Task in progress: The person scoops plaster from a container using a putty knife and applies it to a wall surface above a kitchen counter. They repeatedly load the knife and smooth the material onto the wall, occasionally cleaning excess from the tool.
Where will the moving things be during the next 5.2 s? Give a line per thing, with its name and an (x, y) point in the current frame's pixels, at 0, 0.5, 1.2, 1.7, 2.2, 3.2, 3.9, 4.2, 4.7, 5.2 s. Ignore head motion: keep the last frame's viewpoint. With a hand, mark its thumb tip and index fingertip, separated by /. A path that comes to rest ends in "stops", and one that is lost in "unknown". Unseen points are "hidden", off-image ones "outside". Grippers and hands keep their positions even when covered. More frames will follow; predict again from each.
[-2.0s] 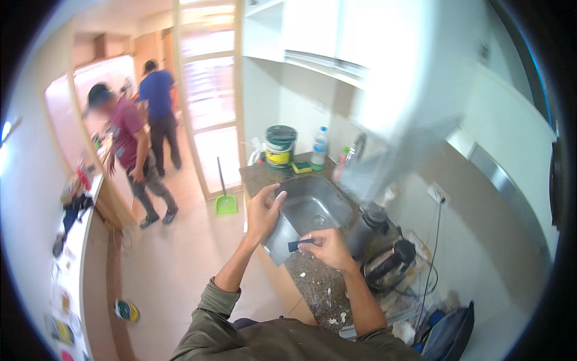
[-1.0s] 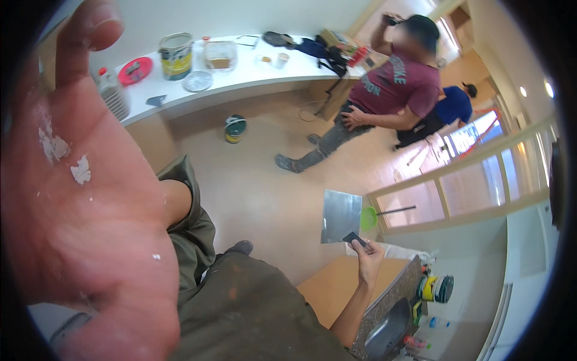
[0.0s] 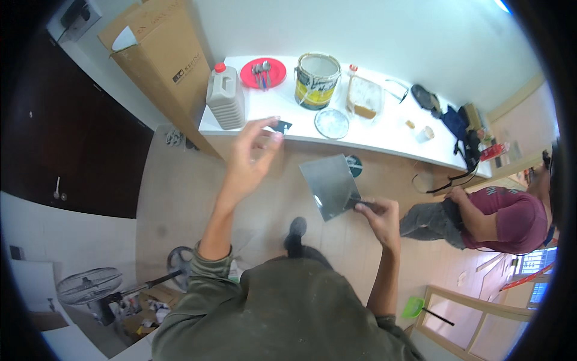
wide rectangular steel scraper blade: (329, 187) (286, 167) (313, 160) (323, 275) (306, 359) outside outside outside outside outside
small dark blue putty knife: (358, 203) (314, 169) (321, 228) (278, 350) outside outside outside outside hidden hidden
left hand: (278, 137)/(276, 121) (269, 150)/(271, 153) (303, 142)/(308, 144) (321, 260)/(333, 264) (300, 349)/(312, 356) outside outside outside outside outside
right hand: (358, 206)/(358, 203) (317, 171)/(319, 171) (317, 229)/(319, 229) (272, 349)/(277, 354) outside outside outside unknown

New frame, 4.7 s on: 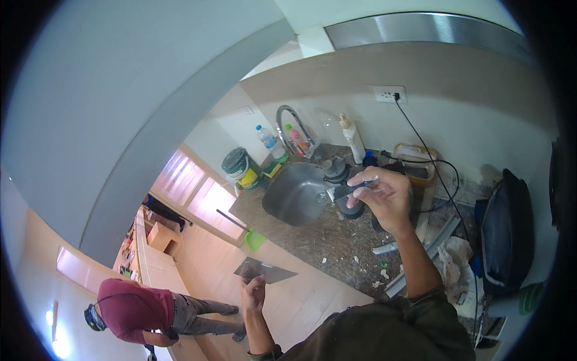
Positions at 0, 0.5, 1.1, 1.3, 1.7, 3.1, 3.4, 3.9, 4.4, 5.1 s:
wide rectangular steel scraper blade: (265, 272) (271, 264) (287, 264) (289, 264) (286, 260) (290, 117) (288, 117) (281, 119) stops
small dark blue putty knife: (347, 190) (346, 155) (368, 147) (371, 141) (312, 56) (283, 15) (282, 14) (277, 18) stops
left hand: (263, 277)/(256, 265) (259, 258)/(260, 250) (276, 254)/(279, 250) (277, 253)/(282, 249) (279, 231)/(282, 233) (277, 43)/(283, 59) (274, 43)/(284, 64) (271, 47)/(277, 69) (274, 48)/(279, 72) (273, 48)/(283, 77)
right hand: (350, 192)/(350, 184) (351, 161)/(352, 149) (368, 152)/(371, 142) (370, 146)/(371, 137) (342, 48)/(320, 43) (303, 5)/(293, 4) (301, 3)/(292, 2) (293, 7)/(285, 9) (292, 2)/(288, 4) (284, 1)/outside

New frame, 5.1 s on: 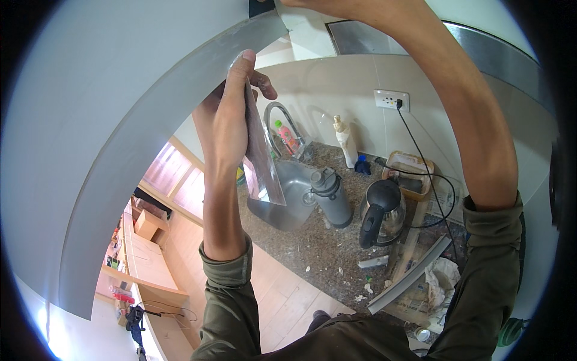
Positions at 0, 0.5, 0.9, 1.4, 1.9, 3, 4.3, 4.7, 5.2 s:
wide rectangular steel scraper blade: (261, 149) (246, 148) (252, 150) (243, 149) (244, 148) (251, 150) (252, 147) (248, 149) (247, 149)
small dark blue putty knife: (261, 7) (262, 10) (260, 10) (259, 10) (253, 4) (241, 16) (223, 28) (256, 2) outside
left hand: (250, 51)/(263, 89) (243, 54)/(253, 82) (247, 55)/(257, 87) (244, 57)/(252, 85) (246, 56)/(250, 82) (250, 57)/(253, 84) (250, 55)/(253, 81) (247, 57)/(251, 92) (249, 57)/(251, 87)
right hand: outside outside outside outside outside outside (244, 3)/(251, 3) outside outside

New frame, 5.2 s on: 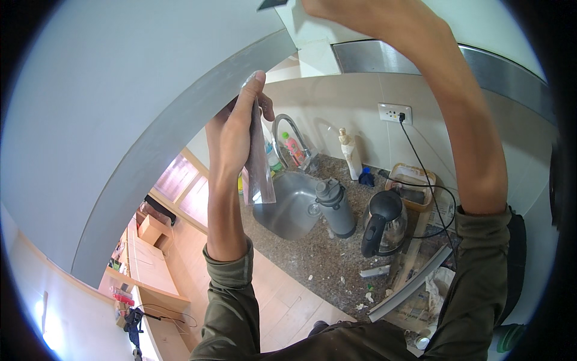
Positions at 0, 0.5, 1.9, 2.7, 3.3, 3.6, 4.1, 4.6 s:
wide rectangular steel scraper blade: (258, 157) (259, 156) hidden (233, 357) outside (176, 356) (199, 312) (223, 334)
small dark blue putty knife: (271, 4) (252, 8) (246, 282) (221, 295) (185, 338) (176, 334) (201, 303) (225, 336)
left hand: (262, 73)/(263, 100) (261, 76)/(261, 100) (249, 312)/(250, 318) (218, 353)/(227, 356) outside outside (202, 323)/(199, 314) (224, 345)/(227, 338)
right hand: outside outside (248, 285)/(247, 274) (222, 293)/(224, 296) (184, 334)/(188, 339) (175, 330)/(175, 329) (202, 304)/(202, 298) (226, 339)/(229, 332)

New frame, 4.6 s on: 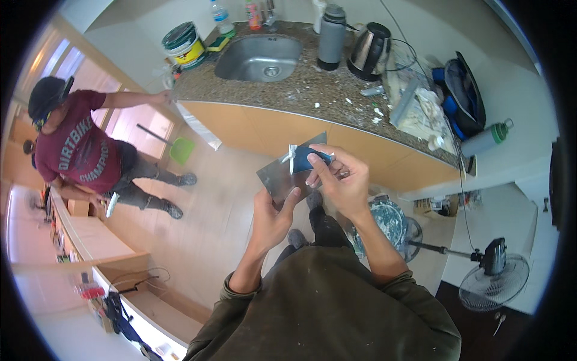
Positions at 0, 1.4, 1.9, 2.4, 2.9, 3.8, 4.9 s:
wide rectangular steel scraper blade: (288, 173) (379, 88) (400, 111) (406, 104) (381, 135) (360, 147) (357, 138)
small dark blue putty knife: (306, 158) (428, 80) (412, 84) (410, 80) (341, 119) (350, 135) (347, 135)
left hand: (299, 189)/(295, 177) (374, 89)/(372, 85) (394, 93)/(397, 96) (404, 88)/(404, 87) (343, 125)/(336, 117) (350, 139)/(350, 145) (346, 137)/(346, 139)
right hand: (312, 160)/(310, 148) (430, 84)/(429, 79) (413, 91)/(418, 89) (418, 121)/(419, 113) (389, 135)/(396, 126) (366, 135)/(366, 131) (358, 124)/(357, 122)

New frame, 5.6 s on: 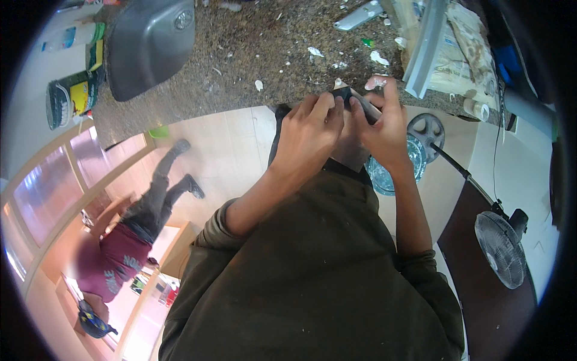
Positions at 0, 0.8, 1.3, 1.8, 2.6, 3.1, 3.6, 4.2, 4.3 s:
wide rectangular steel scraper blade: (355, 134) (370, 106) (373, 114) (356, 113) (369, 154) (376, 141) (354, 118) (364, 146) (366, 149)
small dark blue putty knife: (341, 96) (327, 91) (355, 93) (416, 119) (418, 130) (429, 117) (431, 107) (408, 152) (426, 142)
left hand: (335, 118)/(342, 102) (309, 100)/(314, 94) (346, 111)/(346, 103) (360, 136)/(260, 126) (365, 171)/(364, 142) (377, 161)/(359, 112) (350, 136)/(330, 106) (373, 157)/(364, 126) (377, 160)/(367, 128)
right hand: (356, 102)/(370, 84) (393, 100)/(396, 85) (403, 118)/(417, 100) (412, 120)/(423, 111) (412, 123)/(429, 109) (424, 121)/(441, 101) (431, 112)/(438, 91) (417, 147)/(426, 124) (425, 146)/(433, 124)

